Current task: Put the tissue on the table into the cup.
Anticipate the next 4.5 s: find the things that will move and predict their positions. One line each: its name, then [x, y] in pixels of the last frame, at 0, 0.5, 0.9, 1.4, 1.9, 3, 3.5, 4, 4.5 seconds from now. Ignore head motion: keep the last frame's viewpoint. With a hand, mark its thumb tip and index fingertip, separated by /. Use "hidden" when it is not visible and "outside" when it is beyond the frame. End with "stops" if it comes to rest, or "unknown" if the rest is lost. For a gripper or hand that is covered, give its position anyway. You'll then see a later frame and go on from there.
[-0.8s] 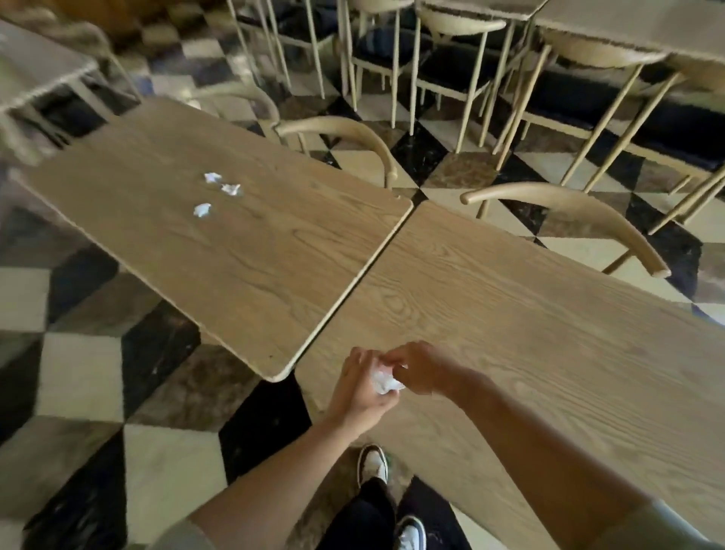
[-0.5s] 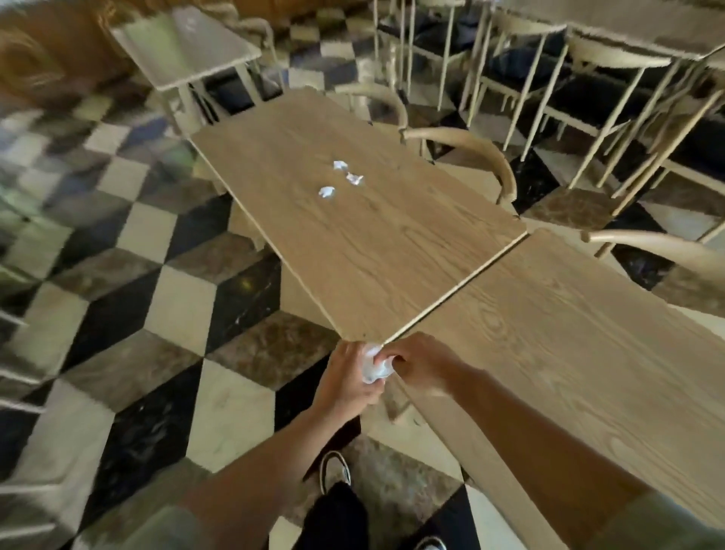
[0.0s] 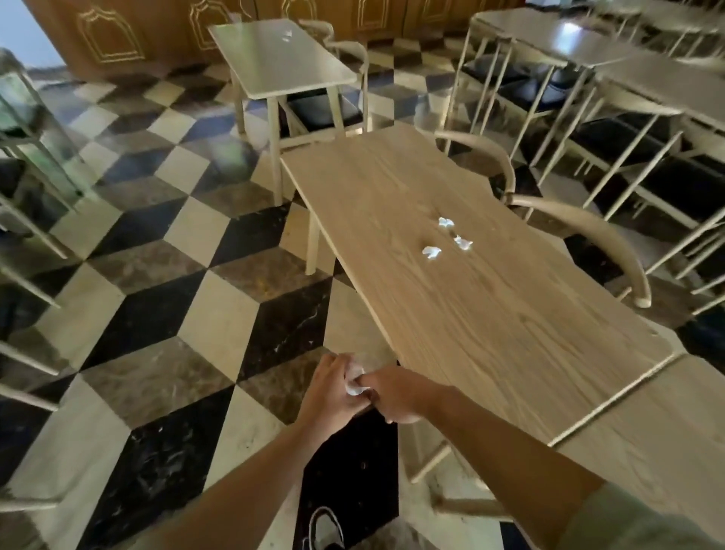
clear plastic cup with tissue: [356, 379] [363, 254] [397, 213] [400, 196] [319, 163] [205, 87] [179, 47] [217, 23] [256, 19]
crumpled white tissue: [445, 222] [445, 222] [445, 222] [436, 223] [328, 167] hidden hidden hidden hidden
left hand: [374, 397]/[361, 364] [370, 264]/[364, 245] [398, 220]/[397, 211] [400, 200]/[401, 194] [323, 165]/[322, 161] [206, 87]/[208, 89] [184, 44]/[182, 51] [219, 24]/[216, 23] [255, 21]/[254, 20]
right hand: [380, 394]/[360, 390] [387, 251]/[374, 249] [432, 243]/[430, 243] [432, 215]/[434, 216] [320, 158]/[323, 158] [207, 85]/[205, 91] [179, 41]/[181, 46] [233, 28]/[233, 31] [280, 33]/[284, 35]

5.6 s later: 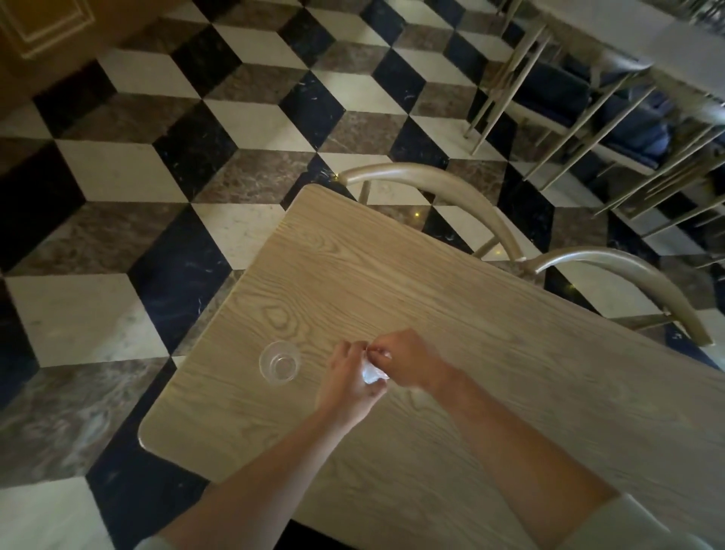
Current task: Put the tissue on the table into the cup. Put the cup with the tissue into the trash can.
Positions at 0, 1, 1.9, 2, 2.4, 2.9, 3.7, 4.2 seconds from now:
clear plastic cup with tissue: [373, 366] [238, 434] [254, 401] [263, 399] [290, 390] [307, 393] outside [32, 262]
empty clear plastic cup: [280, 363] [282, 362] [267, 378] [277, 376] [300, 372] [316, 375] outside [70, 261]
left hand: [385, 381]/[376, 354] [253, 444]/[220, 415] [268, 412]/[253, 377] [275, 414]/[261, 378] [301, 409]/[288, 374] [333, 411]/[300, 380] outside [26, 284]/[30, 238]
right hand: [373, 355]/[374, 363] [278, 392]/[264, 343] [247, 419]/[248, 388] [266, 416]/[257, 389] [300, 410]/[283, 386] [316, 417]/[318, 401] outside [21, 273]/[50, 264]

